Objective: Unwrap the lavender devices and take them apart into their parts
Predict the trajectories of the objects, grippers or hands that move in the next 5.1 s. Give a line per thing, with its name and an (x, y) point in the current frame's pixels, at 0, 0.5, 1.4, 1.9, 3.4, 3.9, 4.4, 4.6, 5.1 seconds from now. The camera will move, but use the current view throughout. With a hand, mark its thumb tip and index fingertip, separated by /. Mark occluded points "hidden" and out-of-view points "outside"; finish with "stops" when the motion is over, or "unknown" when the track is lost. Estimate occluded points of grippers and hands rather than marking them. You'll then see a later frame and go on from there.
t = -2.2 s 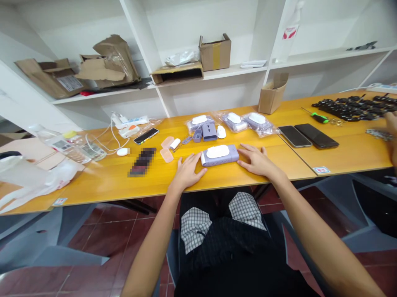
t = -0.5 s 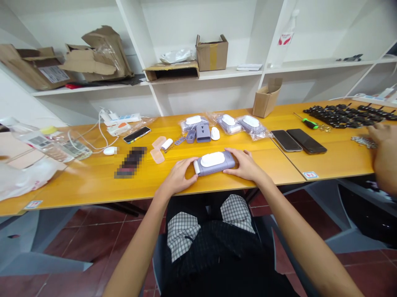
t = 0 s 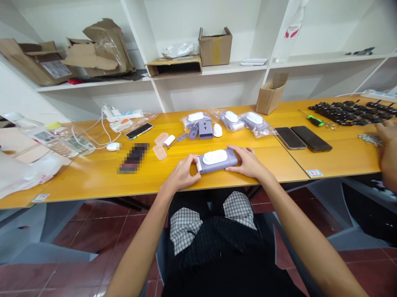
left hand: (198, 174)/(198, 165) (200, 173)/(203, 162) (201, 169)/(200, 153) (202, 171)/(199, 162) (197, 170)/(201, 160) (196, 169)/(200, 160) (191, 181)/(201, 166) (194, 174)/(202, 158) (200, 178)/(204, 160)
right hand: (226, 167)/(226, 147) (227, 167)/(225, 148) (227, 165)/(224, 147) (226, 167)/(224, 148) (227, 166)/(226, 148) (227, 166)/(226, 149) (229, 178)/(224, 156) (227, 173)/(225, 153) (228, 171)/(225, 152)

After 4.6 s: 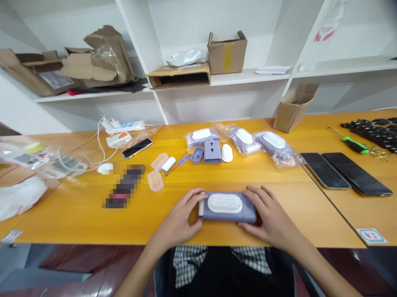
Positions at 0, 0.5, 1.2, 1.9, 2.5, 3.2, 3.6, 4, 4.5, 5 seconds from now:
lavender device body with white oval lid: (226, 206) (230, 207) (230, 180) (232, 181) stops
small white roller: (202, 208) (205, 211) (210, 182) (211, 182) (212, 184) (214, 185) (210, 185) (188, 185) (171, 180) (168, 177)
left hand: (197, 219)/(208, 198) (205, 228)/(211, 202) (211, 199)/(217, 177) (213, 199)/(218, 173) (213, 197)/(216, 171) (213, 195)/(219, 180) (204, 196)/(217, 183) (186, 197)/(194, 190) (167, 190)/(177, 185) (194, 186)/(200, 178)
right hand: (241, 220)/(239, 193) (243, 220)/(240, 191) (236, 196)/(234, 171) (238, 198)/(236, 169) stops

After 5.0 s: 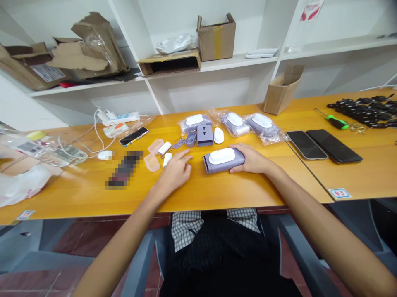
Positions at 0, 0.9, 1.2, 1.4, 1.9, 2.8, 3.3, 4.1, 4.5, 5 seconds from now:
lavender device body with white oval lid: (223, 159) (224, 159) (224, 159) (224, 159) (224, 159) (213, 164) stops
left hand: (186, 165)/(192, 158) (192, 162)/(193, 153) (192, 163)/(194, 153) (191, 164)/(194, 154) (193, 167)/(196, 156) (203, 176)/(199, 155) (203, 178)/(194, 156) (203, 172)/(200, 169) (200, 169)/(192, 162) (195, 163)/(193, 167)
right hand: (229, 173)/(226, 149) (252, 164)/(256, 141) (249, 164)/(248, 149) (249, 164)/(249, 150) (248, 165)/(247, 152) (236, 171)/(226, 165) (230, 163)/(235, 151) (227, 167)/(227, 154) stops

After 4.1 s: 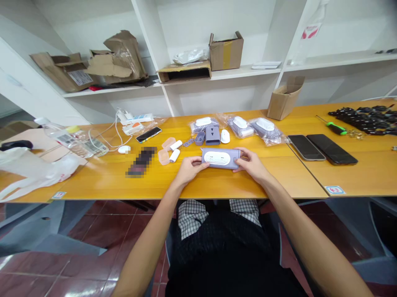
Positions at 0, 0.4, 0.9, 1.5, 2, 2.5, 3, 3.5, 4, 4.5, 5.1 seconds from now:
lavender device body with white oval lid: (219, 158) (219, 159) (221, 160) (221, 160) (220, 158) (221, 159) (222, 159) (221, 160) (212, 158) (210, 156) (220, 166)
lavender end cap: hidden hidden hidden hidden hidden hidden hidden hidden (251, 154) (262, 150) (253, 151)
metal coil spring: hidden hidden hidden hidden hidden hidden hidden hidden (236, 155) (244, 151) (236, 152)
small flat lavender plate: hidden hidden hidden hidden hidden hidden hidden hidden hidden (231, 153) (223, 152)
left hand: (211, 165)/(208, 163) (209, 162)/(201, 157) (205, 157)/(202, 161) (206, 159)/(200, 156) (208, 160)/(203, 158) (209, 163)/(205, 160) (207, 160)/(205, 162) (211, 164)/(209, 162) (205, 161)/(200, 158) (202, 158)/(195, 154) (213, 167)/(202, 161)
right hand: (233, 161)/(233, 151) (233, 161)/(232, 151) (235, 161)/(235, 151) (236, 161)/(236, 151) (236, 160)/(235, 150) (236, 160)/(235, 149) (237, 159)/(238, 151) (236, 161)/(238, 153) (248, 155)/(249, 150) (262, 148)/(267, 143) (250, 153)/(254, 142)

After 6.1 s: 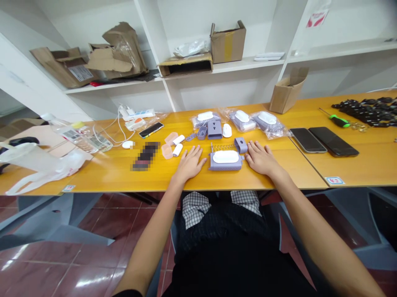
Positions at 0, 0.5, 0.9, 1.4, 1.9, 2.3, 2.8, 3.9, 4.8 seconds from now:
lavender end cap: (241, 146) (241, 146) (241, 146) (237, 145) (238, 144) (237, 144) (237, 146) (226, 143) (222, 143)
metal coil spring: (224, 148) (224, 148) (224, 148) (221, 148) (222, 147) (221, 147) (218, 147) (209, 145) (213, 146)
small flat lavender plate: (212, 149) (212, 149) (212, 149) (209, 149) (211, 149) (210, 149) (204, 151) (196, 148) (203, 149)
right hand: (245, 154)/(245, 145) (245, 154)/(245, 145) (246, 154)/(244, 139) (245, 156)/(233, 145) (244, 156)/(234, 143) (244, 156)/(233, 146) (237, 153)/(232, 142) (231, 151)/(232, 148) (224, 144)/(222, 145)

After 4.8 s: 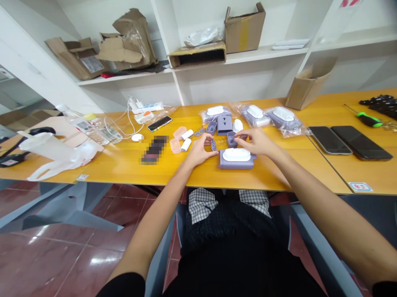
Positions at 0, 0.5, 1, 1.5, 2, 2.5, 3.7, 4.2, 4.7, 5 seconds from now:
metal coil spring: (223, 142) (242, 134) (226, 140) (227, 139) (233, 134) (220, 139) (222, 144) stops
small flat lavender plate: (213, 144) (213, 143) (214, 143) (215, 144) (203, 140) (206, 145) (207, 142) (207, 142) (202, 142) hidden
left hand: (219, 154)/(213, 141) (218, 151)/(211, 143) (221, 151)/(214, 140) (223, 153)/(216, 140) (213, 140)/(209, 137) (212, 148)/(206, 146) (209, 144)/(214, 141) (207, 144)/(212, 143) (207, 143)/(207, 144) (211, 141)/(214, 136)
right hand: (235, 140)/(233, 141) (247, 129)/(252, 138) (237, 141)/(236, 141) (236, 137)/(236, 135) (244, 135)/(241, 139) (225, 143)/(225, 142) (255, 147)/(251, 144) (237, 142)/(231, 141) (235, 142)/(226, 140) (234, 142)/(224, 140)

